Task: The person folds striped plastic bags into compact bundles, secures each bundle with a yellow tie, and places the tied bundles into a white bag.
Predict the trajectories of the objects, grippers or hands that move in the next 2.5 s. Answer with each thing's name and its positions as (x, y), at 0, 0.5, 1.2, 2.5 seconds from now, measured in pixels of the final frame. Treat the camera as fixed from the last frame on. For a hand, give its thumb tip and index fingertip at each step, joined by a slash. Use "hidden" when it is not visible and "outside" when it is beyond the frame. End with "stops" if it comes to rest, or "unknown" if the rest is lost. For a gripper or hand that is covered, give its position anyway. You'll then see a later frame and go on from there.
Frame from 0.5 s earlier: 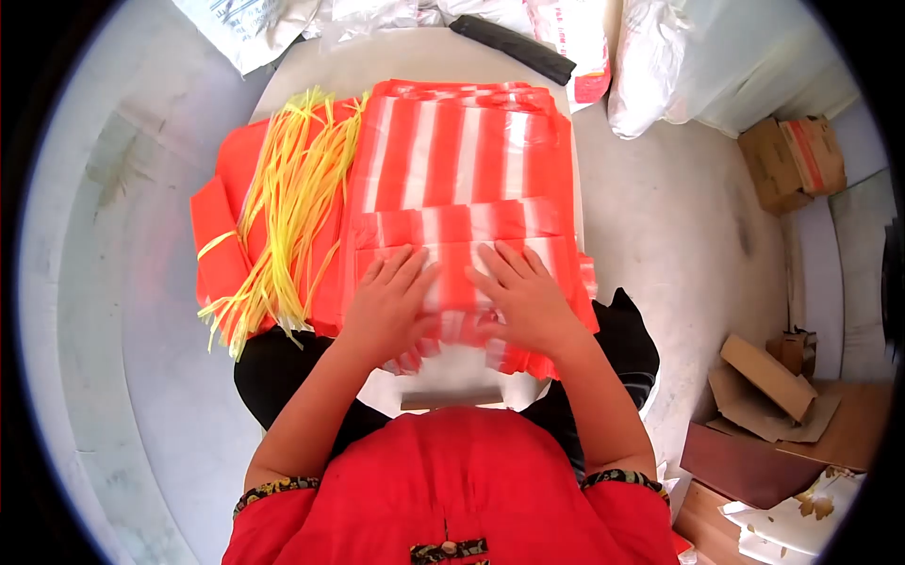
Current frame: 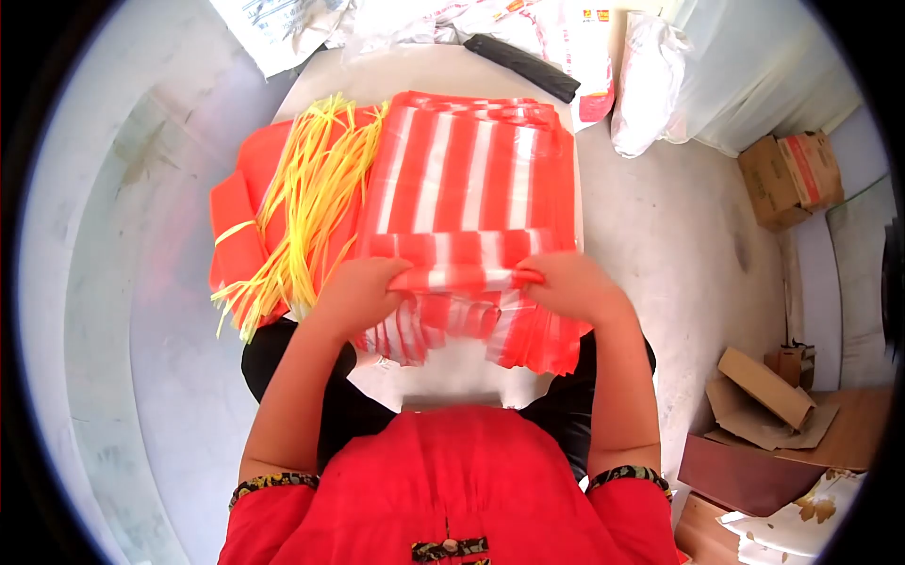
red and white striped plastic bag: (462, 264) (459, 239) (506, 247) (511, 232)
left hand: (395, 301)/(404, 262) (434, 267)/(449, 222) (459, 293)/(452, 273) (457, 292)/(486, 254)
right hand: (537, 291)/(529, 263) (483, 265)/(470, 222) (556, 255)/(552, 234) (543, 196)/(548, 181)

